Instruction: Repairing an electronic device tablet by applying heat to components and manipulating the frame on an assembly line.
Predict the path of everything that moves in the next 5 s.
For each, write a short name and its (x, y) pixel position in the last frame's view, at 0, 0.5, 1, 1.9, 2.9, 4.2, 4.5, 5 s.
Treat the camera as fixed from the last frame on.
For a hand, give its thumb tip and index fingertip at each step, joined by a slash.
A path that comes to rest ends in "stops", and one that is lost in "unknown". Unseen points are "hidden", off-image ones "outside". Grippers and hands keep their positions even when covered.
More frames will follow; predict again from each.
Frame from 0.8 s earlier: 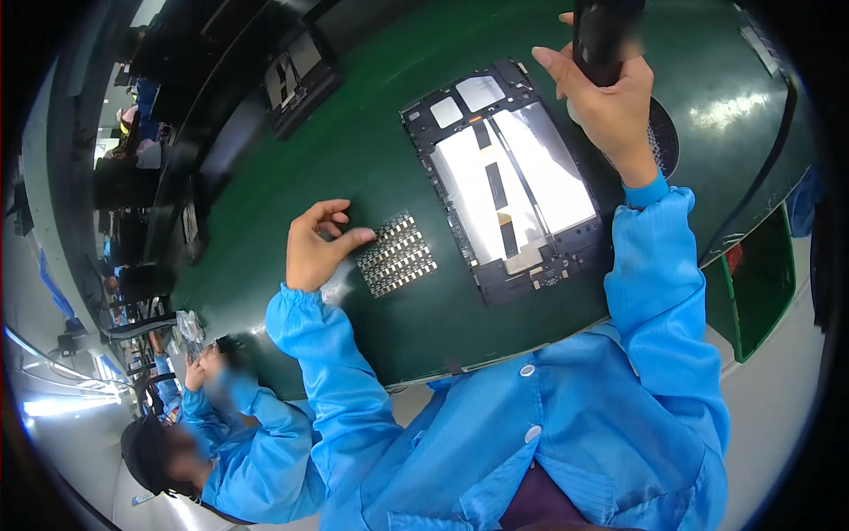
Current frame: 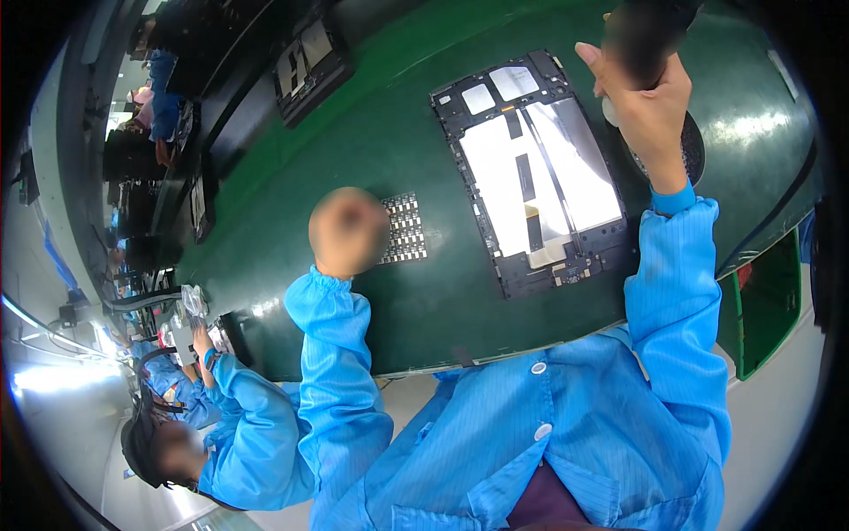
black electric screwdriver: (642, 42) (731, 57) (719, 57) (681, 48) (723, 69) (440, 40) (434, 46) (445, 74)
small metal bracket: hidden (485, 209) (566, 258) hidden (469, 171) hidden hidden hidden
left hand: (381, 213)/(369, 207) (468, 207)/(457, 204) (557, 262)/(550, 257) (524, 255)/(523, 249) (461, 169)/(453, 163) (477, 163)/(448, 96) (477, 165)/(450, 100) (473, 159)/(447, 95)
right hand: (583, 52)/(604, 20) (665, 41)/(686, 13) (646, 54)/(669, 34) (614, 51)/(635, 32) (658, 56)/(676, 30) (393, 116)/(390, 60) (390, 116)/(387, 60) (395, 131)/(383, 86)

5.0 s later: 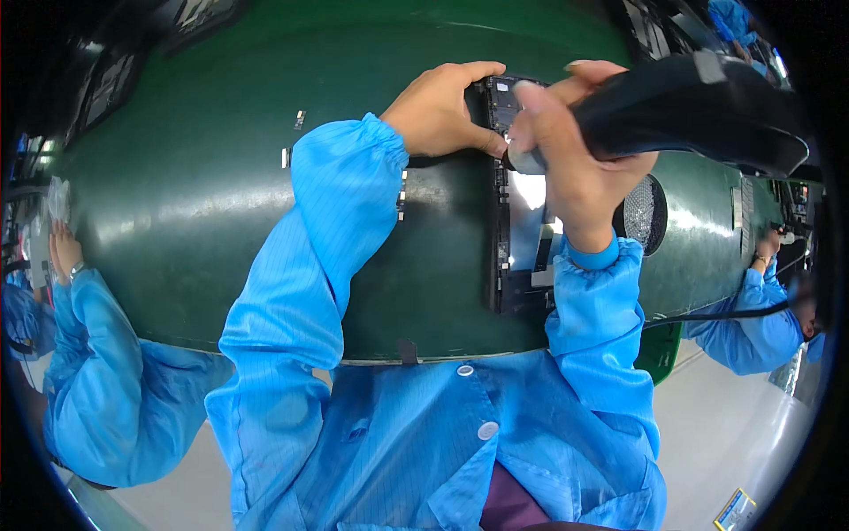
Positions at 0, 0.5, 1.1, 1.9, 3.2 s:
black electric screwdriver: (650, 114) (734, 185) (710, 170) (724, 173) (680, 106)
left hand: (498, 151)/(495, 79) (475, 160)/(483, 80) (467, 146)/(484, 78) (477, 148)/(488, 79) (498, 145)/(499, 82)
right hand: (530, 95)/(571, 57) (697, 152)/(715, 144) (674, 144)/(693, 136) (680, 143)/(697, 141) (592, 85)/(624, 53)

